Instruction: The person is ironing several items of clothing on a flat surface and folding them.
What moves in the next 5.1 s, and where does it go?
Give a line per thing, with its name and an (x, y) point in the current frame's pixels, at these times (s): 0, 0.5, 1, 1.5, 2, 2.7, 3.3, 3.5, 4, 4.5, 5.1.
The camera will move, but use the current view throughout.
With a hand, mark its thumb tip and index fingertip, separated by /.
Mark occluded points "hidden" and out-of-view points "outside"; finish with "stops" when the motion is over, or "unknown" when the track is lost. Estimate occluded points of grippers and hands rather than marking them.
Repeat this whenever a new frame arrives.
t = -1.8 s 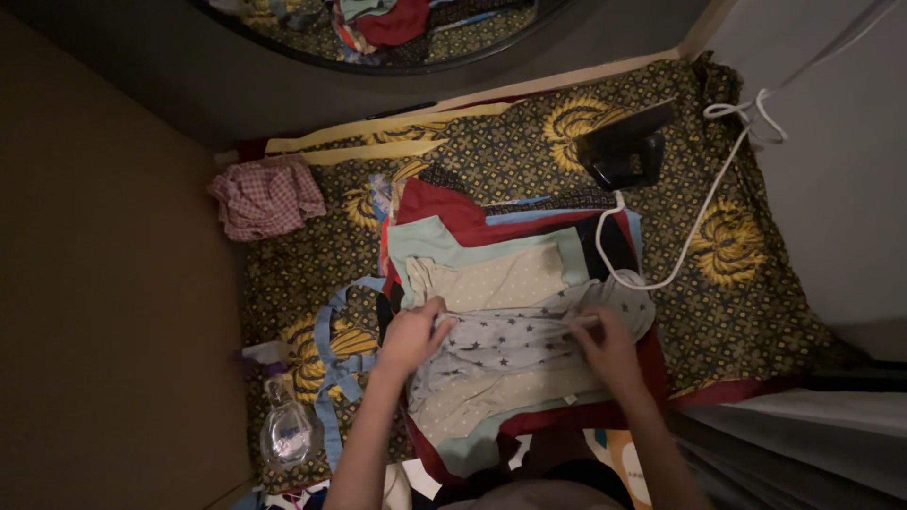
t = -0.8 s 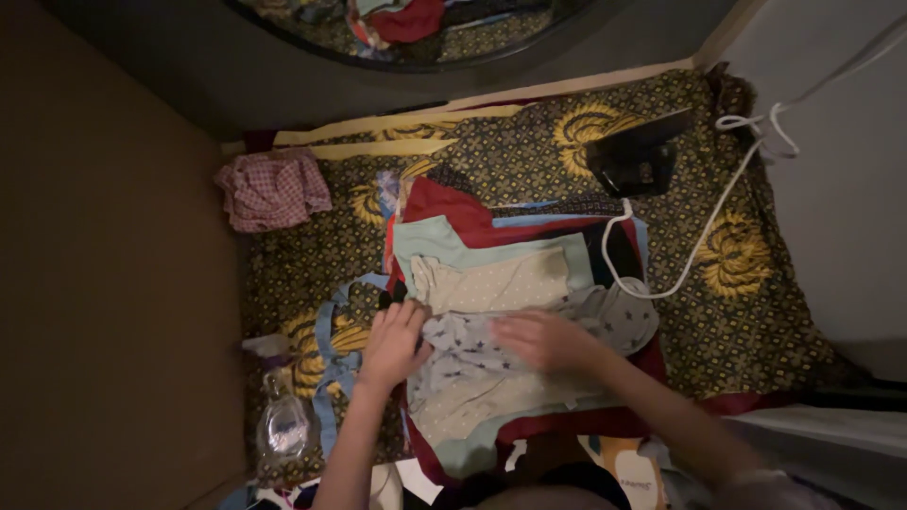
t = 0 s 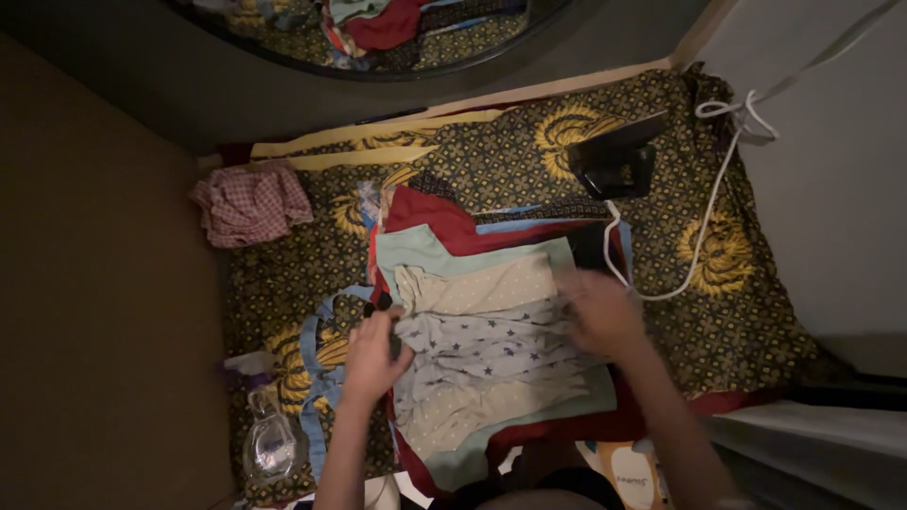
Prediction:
grey star-print baby garment: (496, 344) (507, 342) (504, 346) (509, 332) (504, 324) (471, 337) (476, 336) (481, 341) (500, 339) (511, 339) (515, 335)
black clothes iron: (616, 160) (616, 160) (616, 160) (616, 160) (616, 160) (506, 313) (478, 332) (507, 339) (539, 330) (585, 320) (665, 327)
left hand: (409, 348)/(400, 315) (434, 343)/(428, 308) (431, 340)/(426, 336) (430, 320)/(423, 313) (452, 341)/(457, 315) (384, 342)/(381, 321) (384, 333)/(380, 326) (382, 332)/(381, 326) (406, 334)/(390, 311) (465, 337)/(443, 300) (535, 341)/(517, 291)
right hand: (574, 318)/(555, 276) (536, 330)/(540, 318) (533, 335)/(531, 320) (548, 307)/(552, 306) (613, 184)/(639, 166) (510, 317)/(530, 295) (463, 337)/(481, 317) (499, 341)/(517, 321) (522, 327)/(540, 309) (571, 302)/(595, 290) (652, 299)/(683, 294)

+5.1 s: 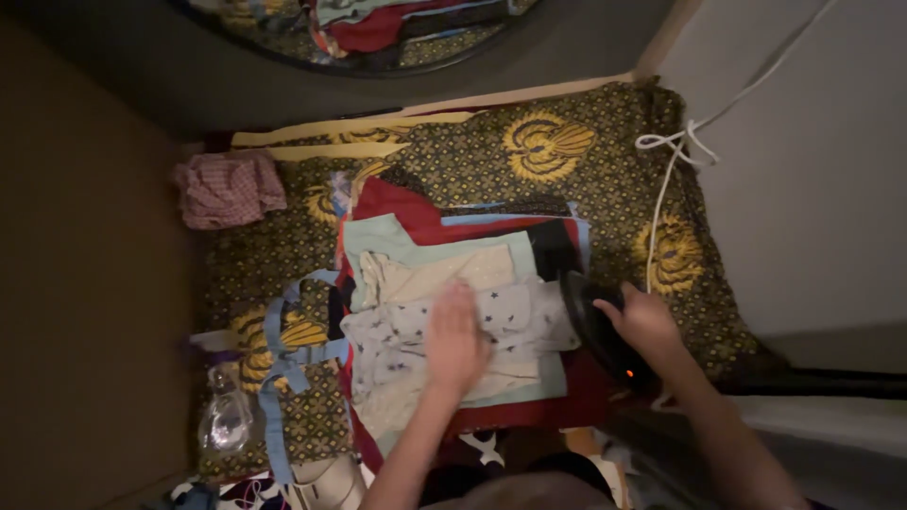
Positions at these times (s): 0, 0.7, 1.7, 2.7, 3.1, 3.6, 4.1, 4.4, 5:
grey star-print baby garment: (461, 329) (467, 321) (448, 320) (440, 325) (445, 320) (441, 318) (415, 323) (412, 326) (400, 327)
black clothes iron: (604, 329) (678, 314) (625, 318) (548, 338) (666, 302) (638, 315) (616, 312) (625, 319) (617, 318)
left hand: (481, 336)/(466, 287) (575, 312)/(569, 279) (491, 331)/(461, 313) (404, 345)/(388, 331) (527, 303)/(515, 293) (479, 310)/(473, 306) (443, 323)/(444, 312) (422, 340)/(423, 330) (468, 302)/(407, 298)
right hand: (597, 303)/(626, 300) (686, 288)/(718, 291) (626, 293)/(652, 280) (532, 305)/(558, 302) (674, 280)/(704, 292) (647, 286)/(680, 296) (623, 282)/(652, 283) (633, 290)/(663, 298) (626, 294)/(665, 308)

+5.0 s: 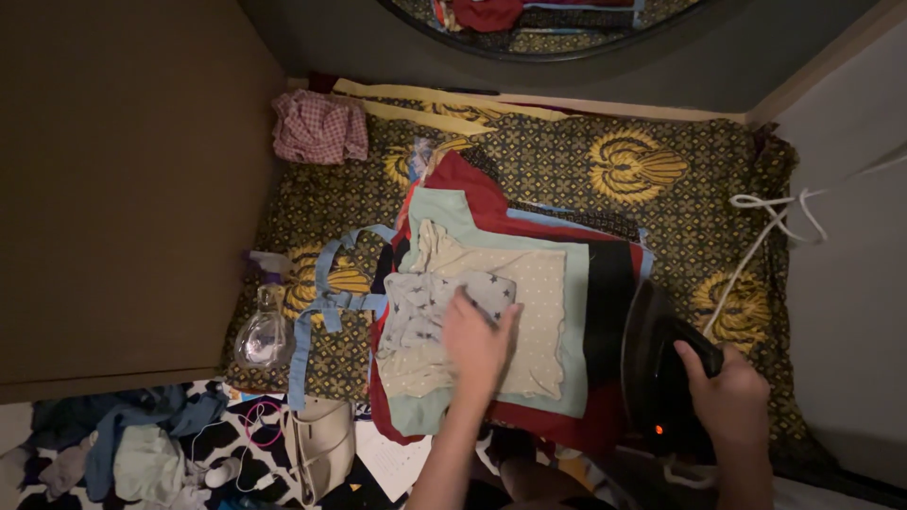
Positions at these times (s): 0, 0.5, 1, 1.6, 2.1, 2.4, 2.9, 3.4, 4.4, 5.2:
grey star-print baby garment: (442, 312) (452, 315) (448, 312) (442, 318) (442, 318) (442, 318) (447, 312) (415, 318) (394, 337) (403, 304)
black clothes iron: (662, 371) (677, 379) (674, 376) (505, 328) (499, 346) (527, 329) (629, 329) (538, 328) (416, 314) (556, 320)
left hand: (515, 308)/(457, 286) (488, 301)/(479, 296) (525, 326)/(524, 287) (309, 356)/(329, 317) (307, 360)/(333, 328) (390, 327)/(402, 316) (503, 319)/(490, 307) (388, 324)/(385, 313) (263, 327)/(274, 310) (417, 311)/(399, 295)
right hand: (680, 351)/(719, 377) (695, 357)/(727, 379) (689, 348)/(717, 364) (486, 322)/(509, 310) (485, 346)/(504, 326) (514, 297)/(540, 293) (641, 303)/(669, 312) (536, 312)/(573, 316) (402, 303)/(426, 288) (561, 301)/(593, 301)

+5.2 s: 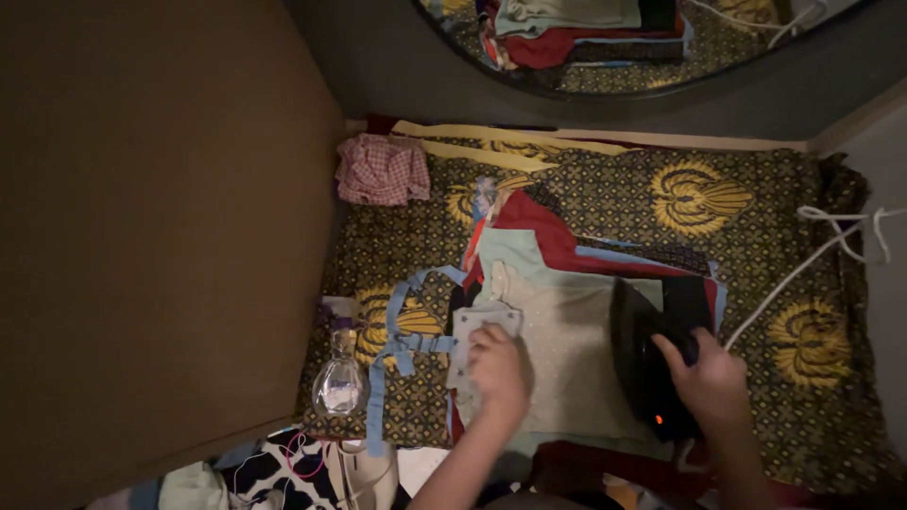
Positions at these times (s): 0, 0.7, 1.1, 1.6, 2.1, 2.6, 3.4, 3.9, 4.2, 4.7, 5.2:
grey star-print baby garment: (483, 340) (526, 348) (514, 366) (535, 345) (538, 350) (415, 243) (373, 229) stops
black clothes iron: (652, 360) (663, 364) (532, 350) (618, 333) (675, 367) (658, 357) (667, 340) (722, 376) (768, 333) (766, 257) (752, 265)
left hand: (496, 347)/(477, 331) (515, 385)/(477, 360) (414, 379)/(391, 356) (512, 337)/(491, 315) (549, 351)/(510, 325) (394, 241)/(386, 235) (414, 223)/(389, 195) (553, 342)/(568, 309) (526, 329)/(535, 291) (498, 325)/(516, 295) (537, 374)/(547, 336)
right hand: (657, 340)/(689, 341) (665, 351)/(697, 352) (504, 348)/(524, 336) (619, 310)/(647, 317) (685, 349)/(717, 370) (670, 345)/(697, 359) (684, 330)/(712, 348) (747, 366)/(774, 391) (816, 328)/(809, 346) (798, 281)/(783, 281) (742, 318)/(792, 329)

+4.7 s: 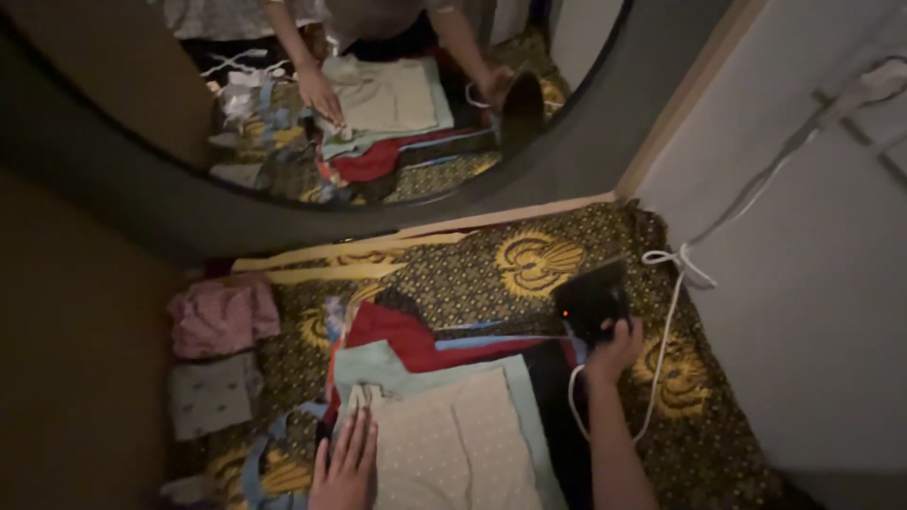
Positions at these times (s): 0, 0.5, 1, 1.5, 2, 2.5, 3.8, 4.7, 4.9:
cream polka-dot shirt: (442, 446) (442, 446) (427, 468) (435, 438) (426, 443) (423, 467) (423, 467) (430, 476) (431, 474)
left hand: (365, 459)/(373, 421) (410, 508)/(411, 459) outside (357, 470)/(352, 477) (340, 418)/(327, 395) (327, 484)/(329, 469) (367, 490)/(377, 446) (407, 494)/(410, 451) (403, 498)/(409, 457)
right hand: (624, 318)/(616, 319) (594, 367)/(636, 364) outside (520, 462)/(525, 460) (470, 386)/(466, 369) (505, 452)/(503, 441) (480, 451)/(462, 422) (450, 473)/(444, 435) (487, 451)/(491, 418)

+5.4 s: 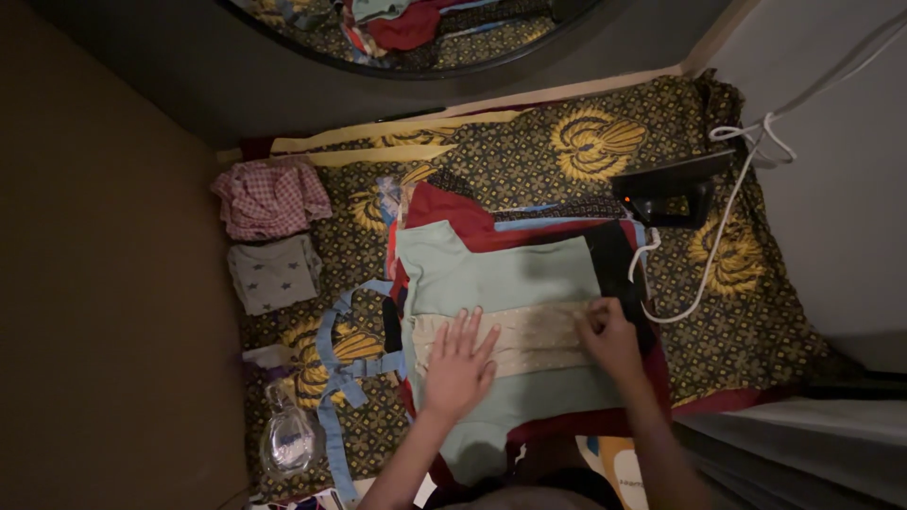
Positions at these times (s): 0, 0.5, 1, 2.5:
cream polka-dot shirt: (510, 340) (506, 342) (484, 349) (445, 350)
left hand: (497, 363)/(496, 323) (531, 361)/(527, 322) (469, 336)/(469, 312) (421, 342)/(424, 348)
right hand: (575, 317)/(591, 310) (573, 311)/(589, 313) (545, 338)/(550, 331) (418, 381)/(419, 362)

